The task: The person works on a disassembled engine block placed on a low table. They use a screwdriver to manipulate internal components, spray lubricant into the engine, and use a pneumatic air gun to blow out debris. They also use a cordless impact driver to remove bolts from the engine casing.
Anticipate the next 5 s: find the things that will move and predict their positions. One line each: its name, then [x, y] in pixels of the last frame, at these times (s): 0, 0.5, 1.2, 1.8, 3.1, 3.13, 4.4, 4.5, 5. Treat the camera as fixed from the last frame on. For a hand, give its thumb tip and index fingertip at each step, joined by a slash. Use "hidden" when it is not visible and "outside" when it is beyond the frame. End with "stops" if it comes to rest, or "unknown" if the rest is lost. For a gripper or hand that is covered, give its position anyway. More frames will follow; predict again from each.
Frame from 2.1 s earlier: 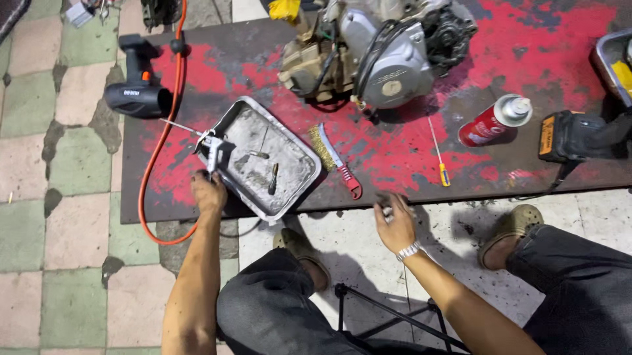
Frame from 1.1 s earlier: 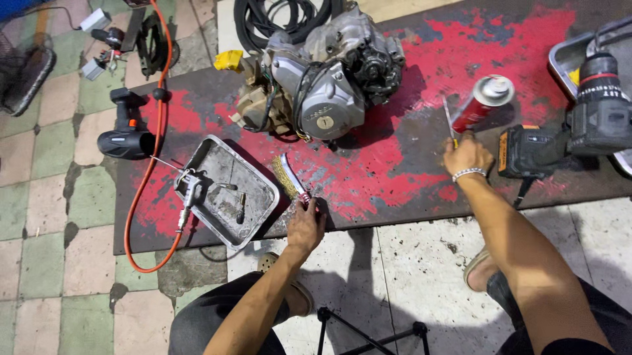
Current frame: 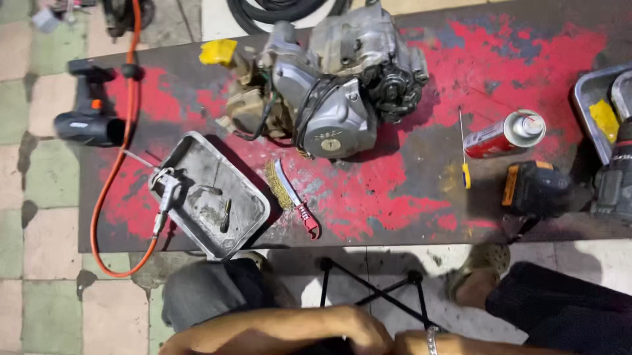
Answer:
silver motorcycle engine: [326, 87] [326, 87] [327, 91] [334, 94] [331, 90] [331, 90] [334, 90] [341, 89] [333, 113]
red-handled wire brush: [293, 199] [293, 199] [293, 199] [293, 199] [315, 232] [317, 234] [426, 231] stops
left hand: outside/[376, 348] [298, 172]/[298, 177] [253, 141]/[235, 145] [362, 242]/[335, 209] [323, 265]/[316, 256] [317, 255]/[309, 246] [407, 196]/[390, 167] [398, 196]/[389, 173] [312, 224]/[308, 185]
right hand: [401, 336]/[403, 327] [410, 179]/[410, 179] [445, 41]/[447, 44] [383, 194]/[389, 182] [334, 239]/[342, 250] [340, 242]/[348, 253] [433, 89]/[450, 70] [402, 29]/[416, 7] [367, 124]/[403, 106]

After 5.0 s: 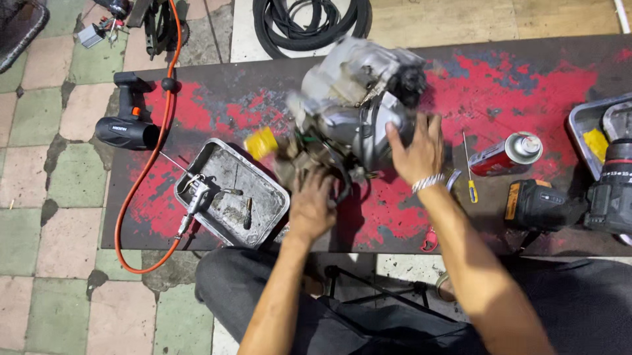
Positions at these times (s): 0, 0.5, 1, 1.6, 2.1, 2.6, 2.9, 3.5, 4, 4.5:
silver motorcycle engine: [351, 116] [358, 138] [376, 132] [389, 143] [386, 135] [372, 141] [374, 142] [376, 139] [375, 143] [381, 140]
yellow-handled screwdriver: [470, 179] [470, 179] [470, 179] [456, 197] [348, 187] [344, 164] [341, 152] hidden hidden hidden
left hand: [332, 211]/[330, 178] [322, 178]/[306, 131] [341, 171]/[318, 133] [332, 148]/[319, 142] [327, 149]/[316, 143] [353, 170]/[363, 184] [351, 173]/[361, 185] [349, 173]/[354, 187] [351, 175]/[352, 190] [349, 172]/[354, 185]
right hand: [387, 128]/[416, 114] [317, 218]/[322, 193] [402, 212]/[397, 210] [462, 212]/[474, 210] [365, 197]/[367, 185] [358, 176]/[361, 182] [353, 184]/[362, 186] [353, 184]/[357, 193] [359, 187]/[357, 191] [347, 190]/[352, 180]

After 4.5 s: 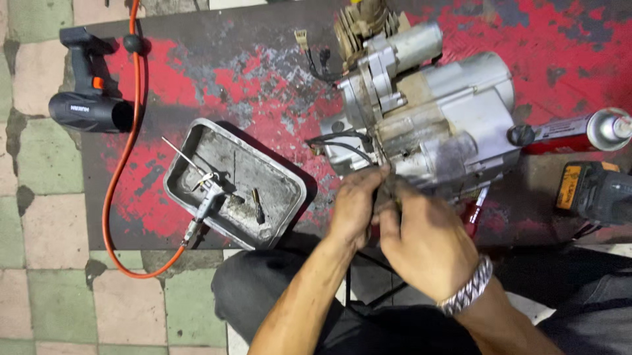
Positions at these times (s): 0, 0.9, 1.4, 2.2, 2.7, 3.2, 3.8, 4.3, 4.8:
yellow-handled screwdriver: hidden hidden [344, 238] [355, 176] [355, 176] [355, 176] [355, 176] [355, 176] hidden
cordless impact driver with orange-labelled battery: [599, 195] [599, 195] [599, 195] [599, 195] outside outside outside [399, 141] [342, 156]
left hand: [381, 163]/[389, 184] [383, 157]/[395, 170] [344, 189]/[329, 193] [234, 122]/[220, 128] [318, 147]/[308, 142] [290, 147]/[258, 141] [408, 233]/[417, 223] [375, 194]/[381, 199] [233, 214]/[256, 228]
right hand: [387, 208]/[390, 187] [397, 192]/[402, 199] [345, 241]/[353, 212] [392, 228]/[392, 214] outside outside [411, 288]/[417, 266] [361, 238]/[361, 237] [316, 217]/[319, 223]

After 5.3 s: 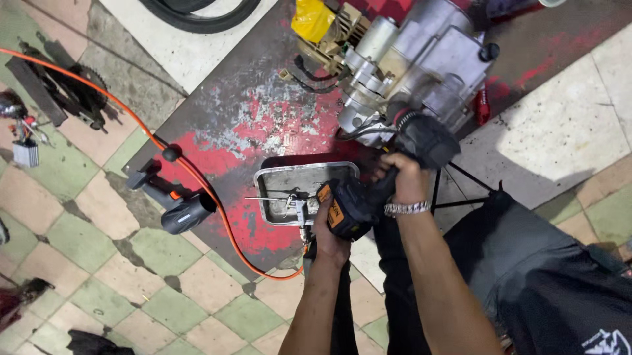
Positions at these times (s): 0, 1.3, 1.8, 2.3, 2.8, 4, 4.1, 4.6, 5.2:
cordless impact driver with orange-labelled battery: [387, 176] [381, 189] [389, 182] [389, 181] [372, 184] [383, 179] [390, 189] [402, 199] [403, 213]
left hand: [327, 198]/[340, 188] [321, 202]/[333, 196] [331, 197]/[317, 186] [318, 189]/[331, 184] [301, 205]/[304, 193] [314, 188]/[326, 181] [320, 197]/[333, 188] [330, 201]/[339, 195] [331, 214]/[346, 206]
right hand: [387, 157]/[388, 158] [383, 170]/[383, 172] [394, 169]/[394, 167] [386, 161]/[386, 164] [368, 170]/[367, 168] [380, 162]/[378, 165] [386, 174]/[384, 178] [403, 182]/[403, 185] [400, 195]/[396, 197]

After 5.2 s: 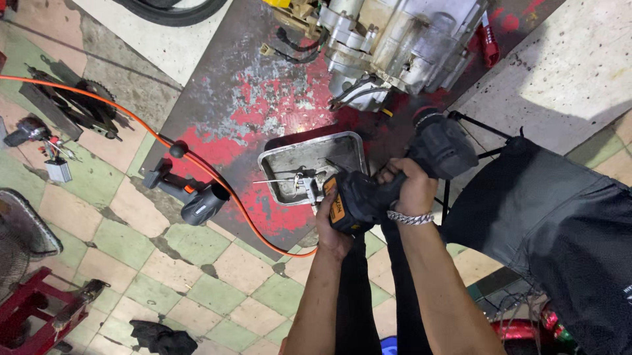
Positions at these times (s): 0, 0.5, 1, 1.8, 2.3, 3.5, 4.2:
cordless impact driver with orange-labelled battery: [397, 179] [397, 155] [408, 152] [443, 137] [459, 136] [475, 111] [436, 143]
left hand: [332, 191]/[347, 181] [326, 172]/[339, 161] [341, 180]/[359, 167] [389, 186]/[414, 169] [411, 197]/[438, 173] [448, 179]/[490, 154] [402, 201]/[431, 179]
right hand: [399, 161]/[395, 164] [396, 139]/[393, 141] [397, 135]/[402, 139] [430, 120]/[436, 121] [439, 117]/[443, 115] [443, 96]/[449, 96] [416, 125]/[417, 125]

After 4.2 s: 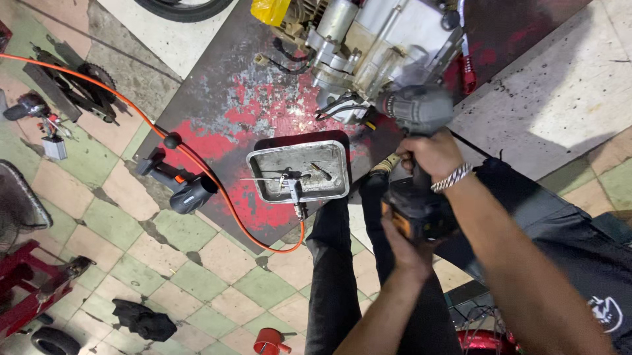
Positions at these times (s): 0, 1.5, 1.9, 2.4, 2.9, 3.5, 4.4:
cordless impact driver with orange-labelled battery: [420, 163] [391, 164] [392, 158] [421, 136] [422, 133] [387, 160] [378, 160]
left hand: [383, 215]/[412, 195] [341, 195]/[359, 187] [347, 196]/[371, 187] [385, 196]/[425, 180] [391, 190]/[429, 172] [338, 186]/[364, 180] [322, 181]/[337, 175]
right hand: [401, 143]/[403, 144] [385, 148]/[388, 151] [382, 140]/[385, 139] [398, 122]/[401, 121] [398, 116]/[402, 112] [375, 137]/[378, 139] [377, 143]/[379, 146]

